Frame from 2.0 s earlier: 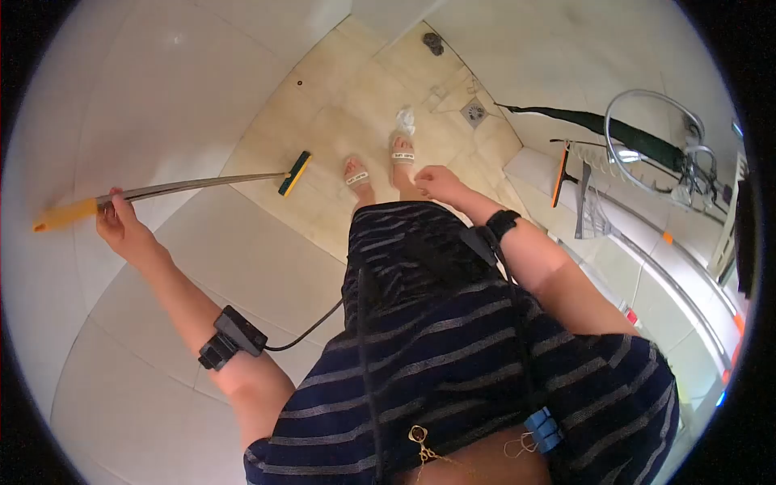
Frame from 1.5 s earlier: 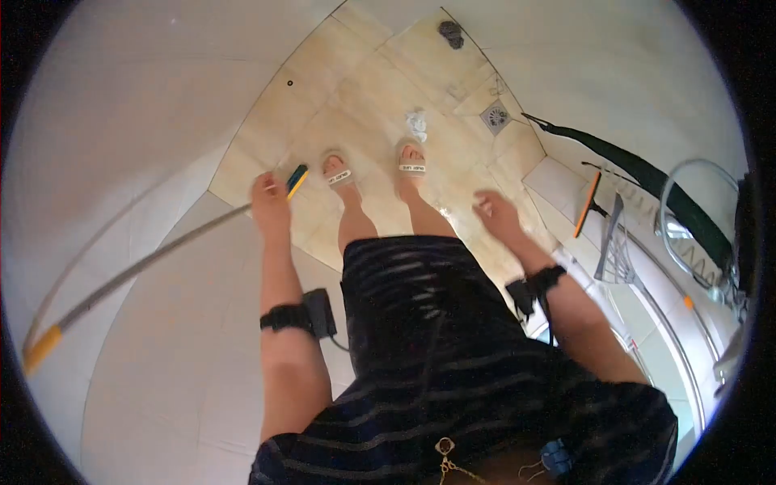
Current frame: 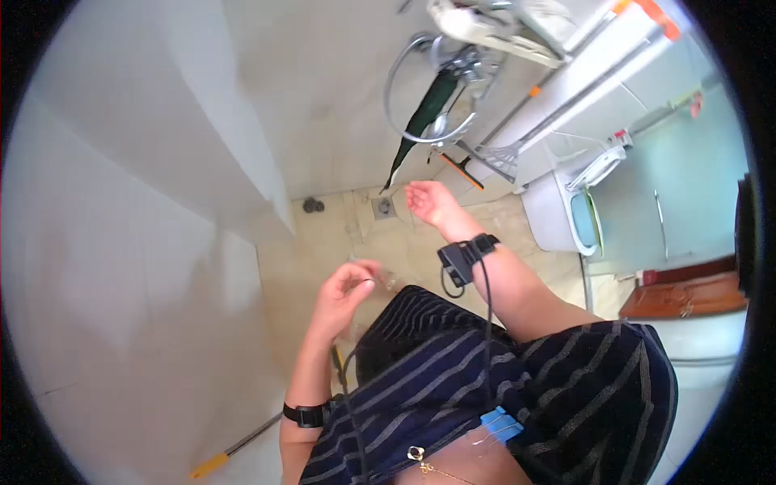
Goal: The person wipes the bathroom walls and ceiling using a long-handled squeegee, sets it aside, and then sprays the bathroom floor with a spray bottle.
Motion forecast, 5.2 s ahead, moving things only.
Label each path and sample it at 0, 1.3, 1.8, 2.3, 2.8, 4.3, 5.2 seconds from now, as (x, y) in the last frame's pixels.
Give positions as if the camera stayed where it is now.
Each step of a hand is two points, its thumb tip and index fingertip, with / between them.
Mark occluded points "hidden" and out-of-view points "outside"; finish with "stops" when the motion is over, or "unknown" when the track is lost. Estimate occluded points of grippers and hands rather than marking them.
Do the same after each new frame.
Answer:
long-handled floor brush with yellow grip: (257, 433) (257, 433) (257, 433) (257, 433) (290, 453) (312, 377) (351, 423)
right hand: (414, 181)/(408, 181) (683, 61)/(673, 49) (603, 115)/(590, 108) (520, 151)/(500, 143) (376, 315)/(364, 305) (281, 373)/(284, 373) (331, 423)/(333, 418)

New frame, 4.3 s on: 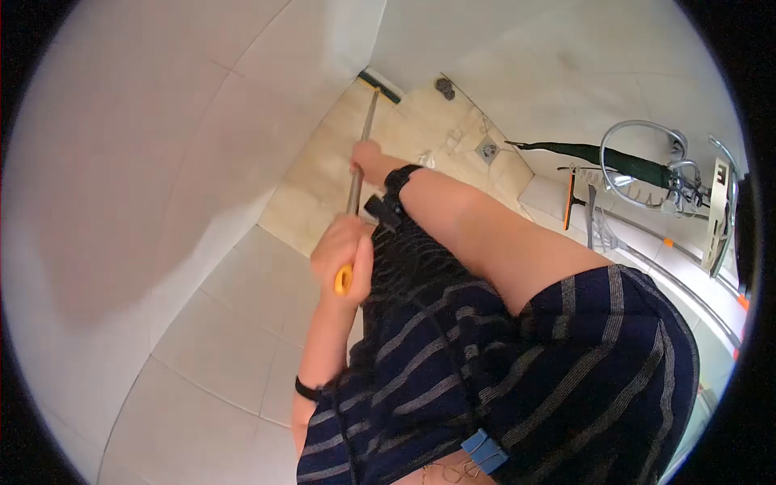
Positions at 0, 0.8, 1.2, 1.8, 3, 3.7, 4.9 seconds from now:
long-handled floor brush with yellow grip: (355, 188) (330, 253) (379, 207) (387, 276) (371, 310) (392, 267) (419, 400)
left hand: (364, 238)/(361, 251) (328, 339)/(330, 344) (378, 299)/(361, 274) (402, 356)/(404, 343) (403, 385)/(409, 376) (390, 363)/(402, 354) (422, 443)/(419, 438)
right hand: (352, 159)/(356, 161) (327, 238)/(334, 236) (362, 182)/(367, 183) (371, 270)/(370, 251) (364, 325)/(366, 315) (382, 272)/(385, 270) unknown

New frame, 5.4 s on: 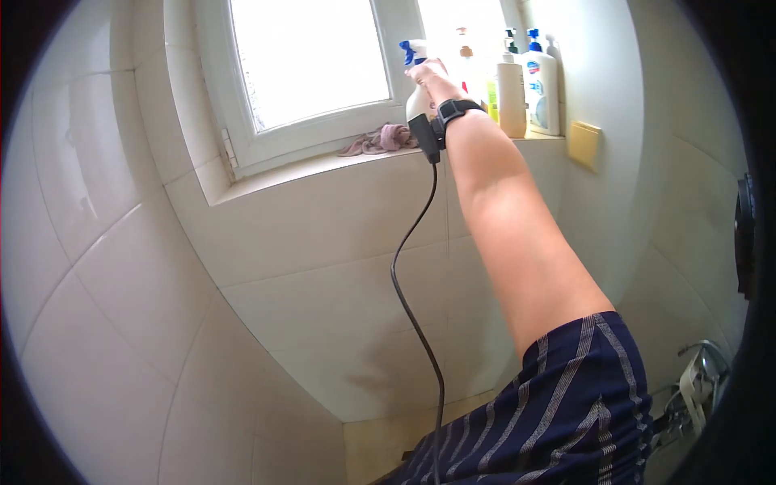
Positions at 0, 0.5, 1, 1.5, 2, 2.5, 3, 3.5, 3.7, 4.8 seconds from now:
white spray bottle with blue nozzle: (427, 246) (431, 390) (427, 475) outside outside outside outside outside outside outside

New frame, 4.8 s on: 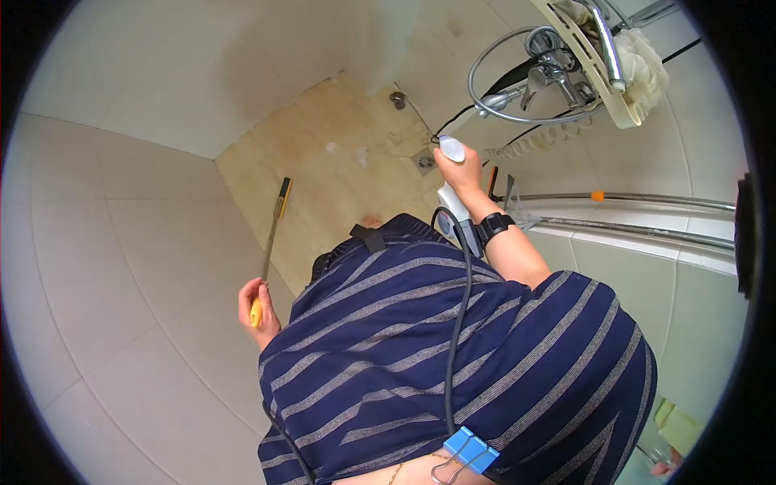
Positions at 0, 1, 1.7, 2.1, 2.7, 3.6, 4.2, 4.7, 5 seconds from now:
long-handled floor brush with yellow grip: (268, 255) hidden (201, 250) (212, 244) (223, 232) (226, 246) (223, 251) (217, 258) (215, 260)
white spray bottle with blue nozzle: (453, 173) (282, 166) (275, 173) (284, 139) (305, 97) (280, 147) (249, 186) (235, 203) (227, 204)
right hand: (435, 148)/(443, 145) (278, 170)/(285, 161) (273, 178)/(276, 170) (272, 144)/(278, 138) (284, 93)/(292, 88) (272, 157)/(275, 151) (248, 191)/(248, 186) (234, 208)/(232, 203) (228, 210)/(225, 204)

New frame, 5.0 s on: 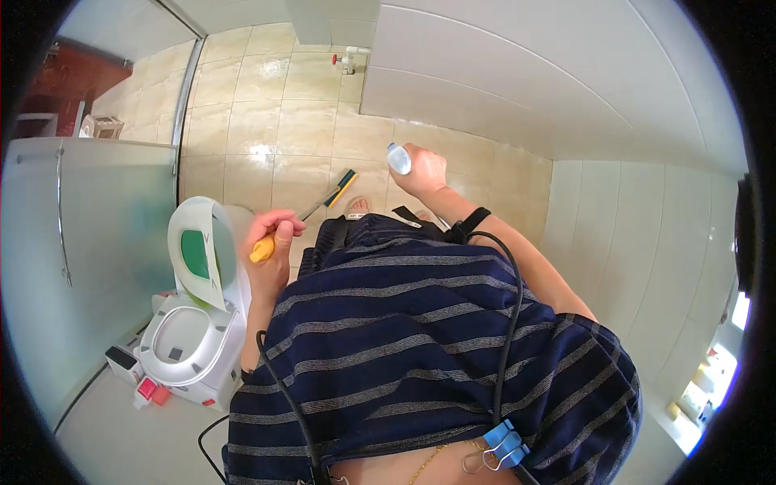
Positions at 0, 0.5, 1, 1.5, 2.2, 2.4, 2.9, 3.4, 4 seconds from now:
long-handled floor brush with yellow grip: (309, 212) (304, 213) (293, 218) (285, 210) (442, 221) (527, 237) (590, 242) (565, 237) (542, 221)
white spray bottle with blue nozzle: (403, 165) (409, 169) (399, 191) (452, 208) (492, 327) (500, 338) (446, 367) (303, 334) (336, 340)
left hand: (287, 217)/(289, 210) (285, 213)/(286, 205) (273, 219)/(277, 215) (254, 203)/(261, 198) (457, 179)/(446, 174) (557, 199)/(543, 188) (621, 219)/(604, 215) (599, 243)/(585, 234) (580, 230)/(566, 222)
right hand: (392, 165)/(402, 160) (394, 157)/(405, 154) (393, 193)/(400, 185) (445, 205)/(451, 200) (501, 312)/(502, 314) (513, 323)/(513, 325) (466, 360)/(462, 364) (331, 348)/(324, 351) (359, 357)/(346, 356)

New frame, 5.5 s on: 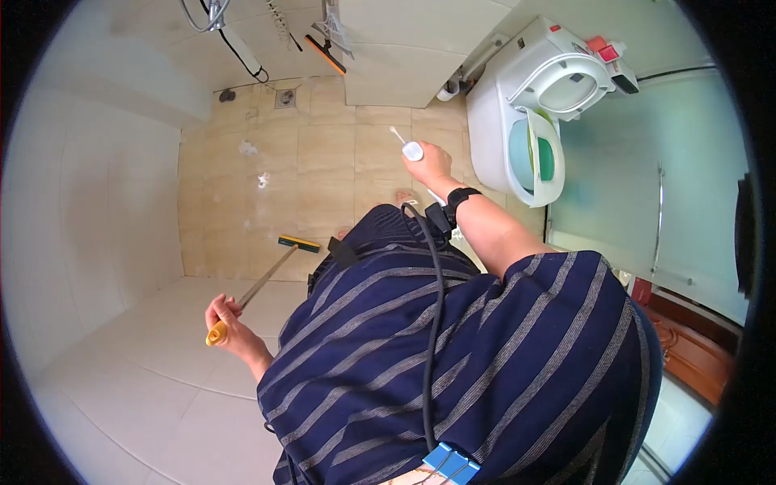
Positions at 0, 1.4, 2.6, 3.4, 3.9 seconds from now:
long-handled floor brush with yellow grip: (252, 291) (381, 223) (283, 271) (226, 274) (209, 243)
white spray bottle with blue nozzle: (417, 159) (521, 143) (407, 130) (330, 132) (289, 94)
left hand: (217, 298)/(224, 295) (368, 210)/(366, 214) (278, 271)/(280, 271) (220, 273)/(222, 272) (208, 249)/(210, 248)
right hand: (406, 152)/(415, 149) (513, 138)/(515, 133) (389, 127)/(401, 118) (313, 130)/(326, 122) (276, 97)/(286, 90)

